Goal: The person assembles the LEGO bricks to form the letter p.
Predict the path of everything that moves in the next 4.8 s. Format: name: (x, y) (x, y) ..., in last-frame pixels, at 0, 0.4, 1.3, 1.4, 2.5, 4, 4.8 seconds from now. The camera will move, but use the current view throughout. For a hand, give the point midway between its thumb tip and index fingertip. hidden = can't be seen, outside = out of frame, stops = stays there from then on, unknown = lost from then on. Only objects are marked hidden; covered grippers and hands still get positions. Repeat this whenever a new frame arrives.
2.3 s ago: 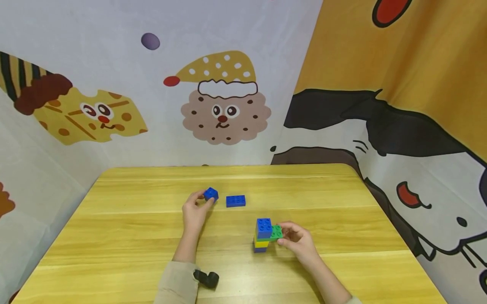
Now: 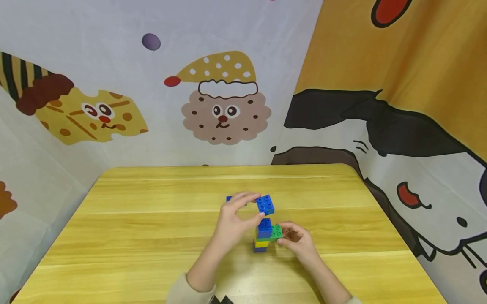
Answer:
blue square brick: (265, 205) (275, 212) (284, 223) (284, 223) stops
left hand: (265, 206) (275, 213) (285, 224) (285, 224) (284, 226) (283, 225) (270, 214)

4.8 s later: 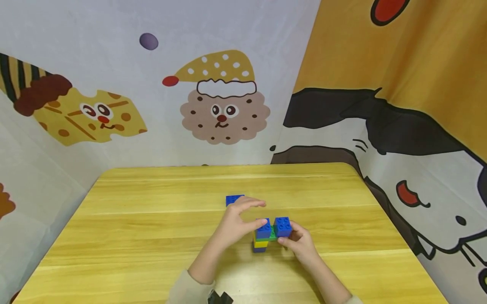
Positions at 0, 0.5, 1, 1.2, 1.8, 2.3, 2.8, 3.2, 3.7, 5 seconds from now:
flat blue rectangular brick: (234, 199) (234, 199) (234, 199) (234, 199) (234, 199) (234, 199) (235, 200) (235, 201) (234, 202) (248, 198)
left hand: (269, 214) (250, 202) (241, 200) (237, 200) (233, 202) (234, 199) (235, 200) (236, 201) (235, 203) (249, 200)

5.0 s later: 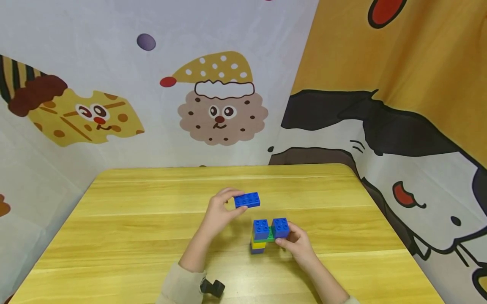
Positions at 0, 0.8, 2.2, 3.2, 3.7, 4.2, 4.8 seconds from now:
flat blue rectangular brick: (247, 200) (256, 211) (269, 223) stops
left hand: (247, 201) (258, 212) (270, 226) (272, 226) (271, 227) (271, 226) (264, 226)

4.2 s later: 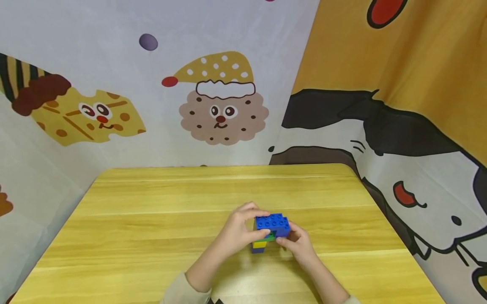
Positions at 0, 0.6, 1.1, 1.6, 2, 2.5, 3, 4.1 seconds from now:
blue square brick: (282, 231) (282, 231) (281, 231) (278, 228) (274, 226) (270, 222) (267, 218) (259, 214)
flat blue rectangular brick: (269, 222) (269, 222) (268, 222) (265, 216) (261, 212) (257, 210) (254, 205) (247, 204)
blue, yellow and green brick stack: (260, 241) (261, 242) (260, 241) (259, 241) (254, 242) (253, 241) (251, 238) (244, 233)
left hand: (272, 225) (264, 225) (260, 225) (256, 220) (252, 216) (248, 212) (246, 209) (240, 208)
right hand: (278, 231) (278, 232) (277, 233) (275, 232) (276, 227) (274, 226) (270, 222) (262, 219)

